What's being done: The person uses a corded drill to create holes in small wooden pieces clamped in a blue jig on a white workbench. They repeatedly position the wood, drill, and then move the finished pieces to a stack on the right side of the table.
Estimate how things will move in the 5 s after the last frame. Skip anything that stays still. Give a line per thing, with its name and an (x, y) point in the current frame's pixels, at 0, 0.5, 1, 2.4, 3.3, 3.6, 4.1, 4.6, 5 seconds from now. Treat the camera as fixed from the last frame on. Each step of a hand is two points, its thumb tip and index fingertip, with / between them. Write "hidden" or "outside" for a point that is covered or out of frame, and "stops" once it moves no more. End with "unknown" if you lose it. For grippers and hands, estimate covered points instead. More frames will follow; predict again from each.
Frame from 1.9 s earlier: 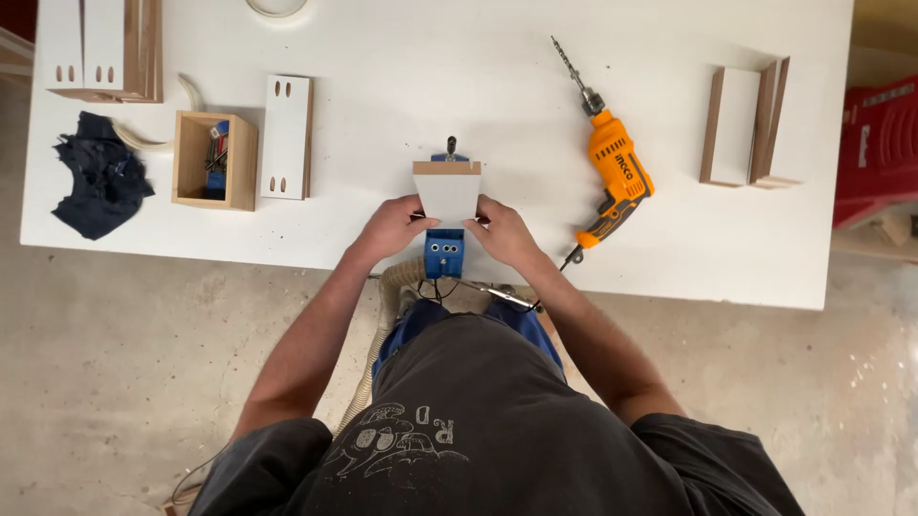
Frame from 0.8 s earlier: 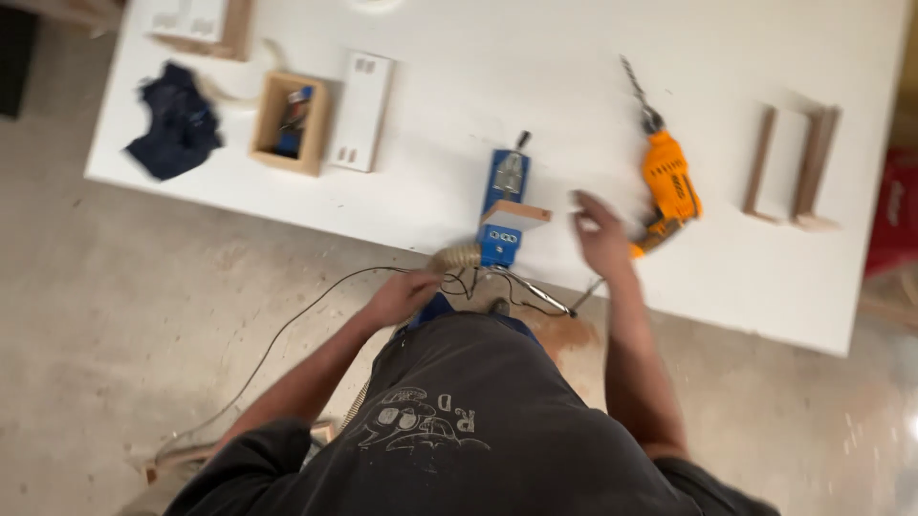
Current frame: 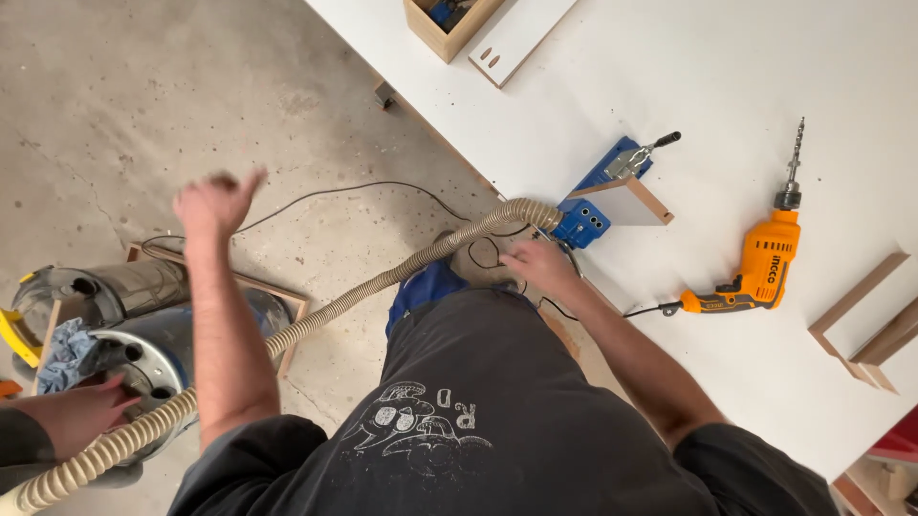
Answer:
orange corded drill: (767, 261) (767, 261) (767, 261) (767, 261) (767, 261) (767, 261) (779, 254) (856, 404) (643, 461)
small white wooden board: (625, 202) (625, 202) (625, 202) (604, 198) (610, 198) (611, 207) stops
black-handled toggle clamp lever of the blue jig: (666, 140) (666, 140) (666, 140) (666, 140) (620, 155) (618, 171) stops
left hand: (272, 174)/(243, 194) (372, 185)/(388, 191) (340, 64)/(327, 92) (552, 231)/(581, 188) (548, 230)/(582, 185) (542, 216)/(556, 166) (490, 221)/(485, 204) (529, 233)/(546, 173) (546, 246)/(574, 199)
right hand: (499, 255)/(520, 266) (618, 244)/(602, 236) (565, 296)/(566, 301) (584, 230)/(592, 231) (613, 160)/(609, 147) (716, 281)/(734, 285) (755, 279)/(736, 270) (763, 443)/(772, 413) outside

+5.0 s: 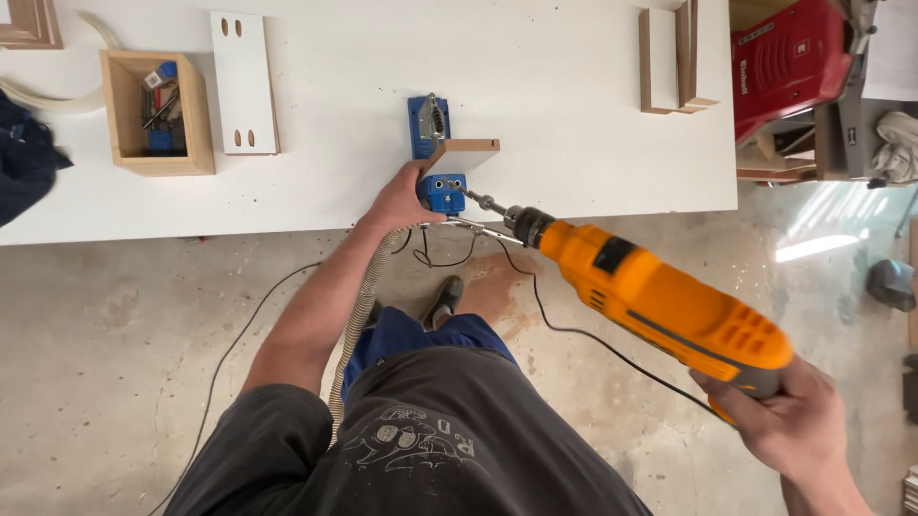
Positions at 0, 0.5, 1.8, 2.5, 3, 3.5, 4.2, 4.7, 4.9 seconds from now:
orange corded drill: (660, 301) (569, 253) (515, 205) (505, 206) (498, 199) (549, 217) (563, 215) (551, 214) (550, 210)
right hand: (704, 375)/(728, 375) (622, 313)/(633, 271) (568, 258)/(583, 215) (559, 260)/(567, 226) (555, 246)/(558, 211) (621, 273)/(622, 224) (632, 274)/(638, 229) (618, 269)/(624, 227) (614, 265)/(621, 224)

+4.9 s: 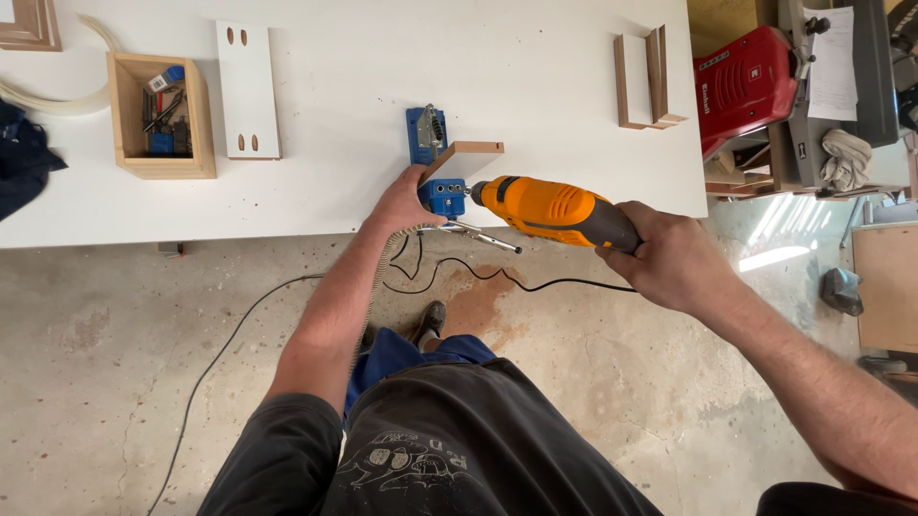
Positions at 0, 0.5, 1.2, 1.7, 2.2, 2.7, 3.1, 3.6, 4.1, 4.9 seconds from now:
orange corded drill: (551, 209) (533, 211) (516, 215) (520, 207) (653, 254) (643, 211) (589, 130) (575, 109) (571, 117) (571, 117)
small white wooden board: (466, 156) (466, 156) (466, 156) (466, 156) (466, 156) (466, 156) (466, 156) (466, 156) (458, 154) (423, 136)
black-handled toggle clamp lever of the blue jig: (435, 129) (435, 129) (435, 129) (435, 129) (435, 129) (435, 129) (435, 129) (435, 125) (424, 114) (437, 97)
left hand: (448, 224)/(428, 171) (448, 220)/(429, 170) (448, 219)/(429, 172) (446, 226)/(427, 174) (443, 224)/(426, 175) (447, 229)/(423, 176) (444, 223)/(413, 187) (434, 145)/(434, 114) (427, 128)/(416, 115) (436, 147)/(437, 173)
right hand: (611, 256)/(614, 220) (578, 254)/(584, 216) (562, 253)/(568, 223) (577, 239)/(574, 207) (716, 307)/(747, 303) (650, 245)/(644, 238) (601, 155)/(591, 152) (590, 134)/(572, 149) (456, 181)/(446, 153) (455, 169)/(448, 178)

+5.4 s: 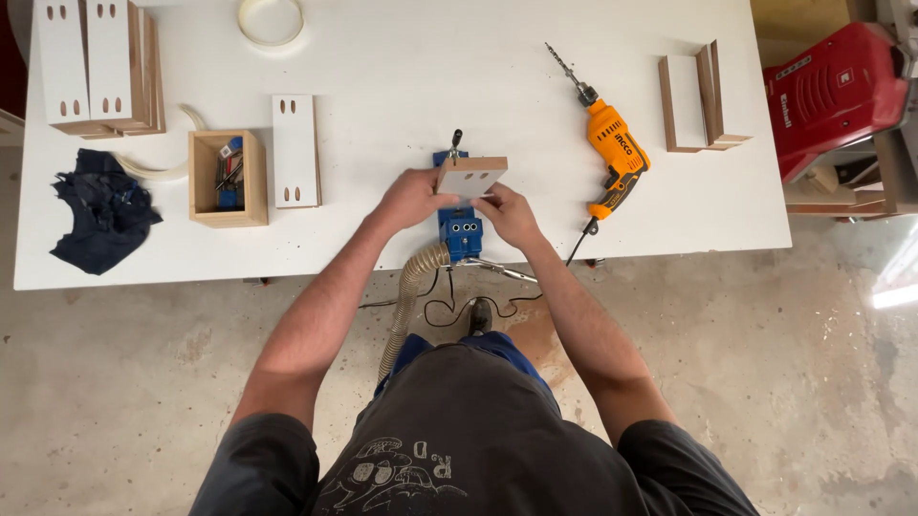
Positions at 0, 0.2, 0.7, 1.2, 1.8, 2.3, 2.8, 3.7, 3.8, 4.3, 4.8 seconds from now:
small white wooden board: (470, 176) (469, 185) (464, 200) stops
left hand: (463, 201)/(454, 185) (464, 207)/(454, 196) (464, 231)/(452, 206) (470, 251)/(448, 199) (469, 262)/(446, 208) (474, 260)/(446, 204) (463, 260)/(445, 209) stops
right hand: (466, 199)/(472, 192) (469, 207)/(472, 204) (478, 219)/(477, 217) (473, 224)/(474, 212) (472, 225)/(473, 211) (472, 223)/(473, 210) (454, 130)/(447, 124) (457, 130)/(448, 130) (456, 132)/(448, 132) (450, 158)/(448, 149) (447, 153)/(445, 146)

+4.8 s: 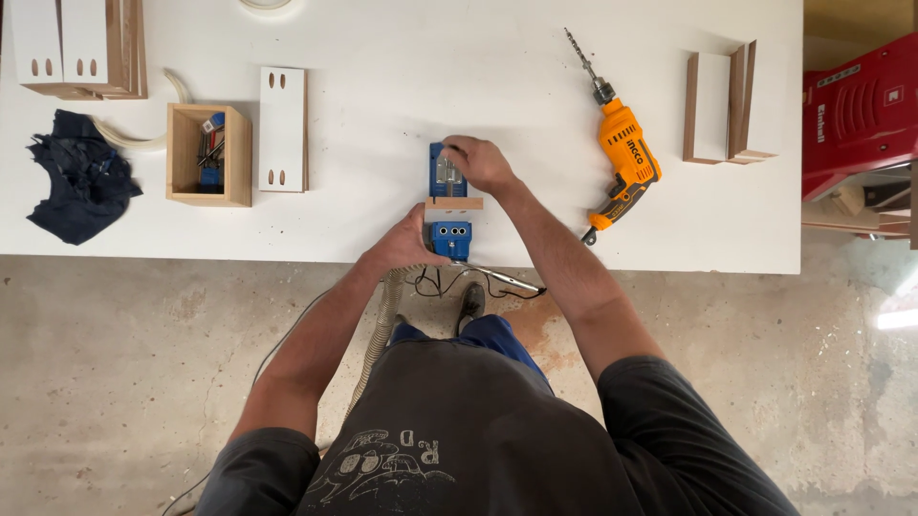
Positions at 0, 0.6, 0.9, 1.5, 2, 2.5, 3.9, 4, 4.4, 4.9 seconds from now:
orange corded drill: (627, 145) (627, 145) (627, 145) (638, 145) (594, 382) (549, 353) (493, 290) (490, 285) stops
black-handled toggle clamp lever of the blue jig: (450, 151) (450, 164) (456, 169) stops
right hand: (443, 150)/(442, 141) (446, 177)/(437, 159) (602, 170)/(636, 169) (650, 185)/(625, 186) (627, 459)/(638, 450) (597, 431)/(614, 412) (533, 353)/(560, 359) (530, 350)/(555, 353) (523, 350)/(551, 345) (528, 340)/(552, 334)

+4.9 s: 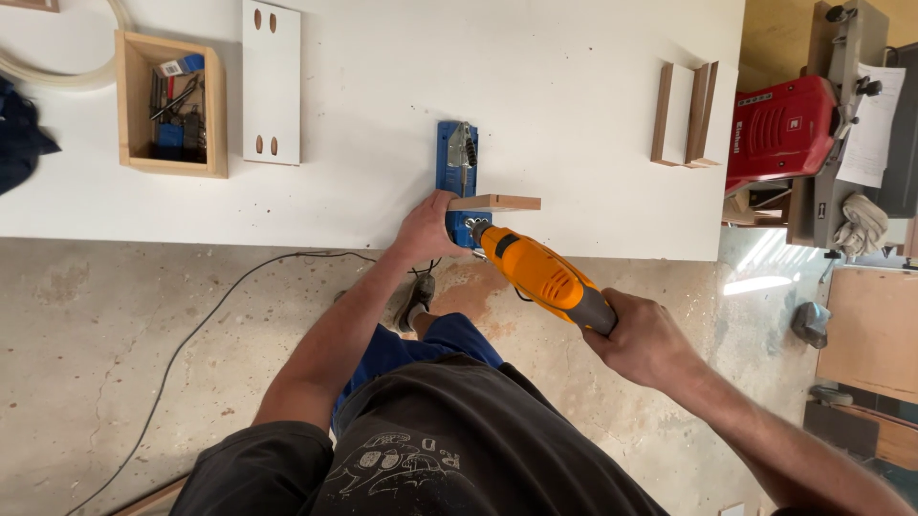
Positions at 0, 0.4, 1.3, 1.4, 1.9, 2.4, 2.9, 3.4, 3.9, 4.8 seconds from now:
orange corded drill: (545, 277) (543, 277) (599, 312) (602, 311) (599, 304) (592, 299) (573, 283) (562, 279) (556, 276) (627, 308)
right hand: (588, 337)/(605, 330) (590, 332)/(603, 323) (666, 378)/(672, 359) (666, 376)/(673, 358) (661, 366)/(667, 351) (651, 361)/(656, 344) (617, 349)/(632, 339) (605, 345)/(624, 329) (601, 335)/(611, 317) (698, 367)/(699, 346)

